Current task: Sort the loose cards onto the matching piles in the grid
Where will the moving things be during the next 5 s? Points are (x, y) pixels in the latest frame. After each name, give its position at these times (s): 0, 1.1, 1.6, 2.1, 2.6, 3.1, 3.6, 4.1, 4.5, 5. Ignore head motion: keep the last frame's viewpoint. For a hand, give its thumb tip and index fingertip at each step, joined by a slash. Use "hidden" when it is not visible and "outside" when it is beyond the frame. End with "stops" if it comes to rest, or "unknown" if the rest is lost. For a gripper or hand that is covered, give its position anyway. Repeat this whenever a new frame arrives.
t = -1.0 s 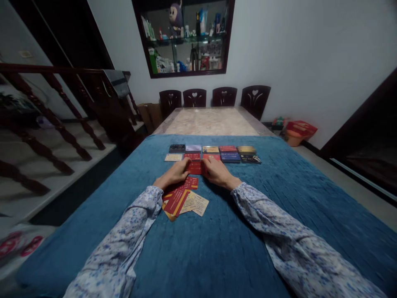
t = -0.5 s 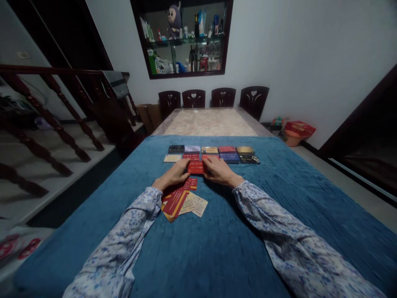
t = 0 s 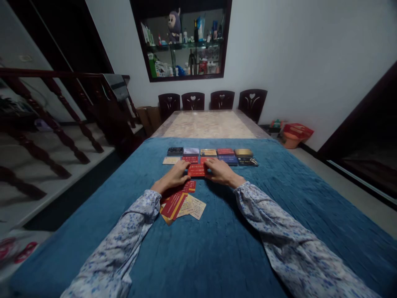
stack of red cards with pale lettering: (197, 170) (214, 155) (221, 148) (224, 149) stops
left hand: (189, 177)/(192, 169) (206, 161)/(208, 156) (214, 154)/(214, 150) (216, 153)/(216, 150) (217, 154)/(217, 152) (218, 154)/(216, 154) (218, 154)/(218, 153) (218, 154)/(218, 153) (215, 153)/(218, 152) (214, 150)/(216, 150)
right hand: (206, 175)/(205, 169) (223, 161)/(223, 156) (231, 152)/(230, 151) (230, 153)/(230, 150) (233, 153)/(230, 151) (234, 153)/(228, 152) (234, 153)/(227, 151) (234, 153)/(228, 152) (232, 153)/(227, 149) (231, 146)/(229, 146)

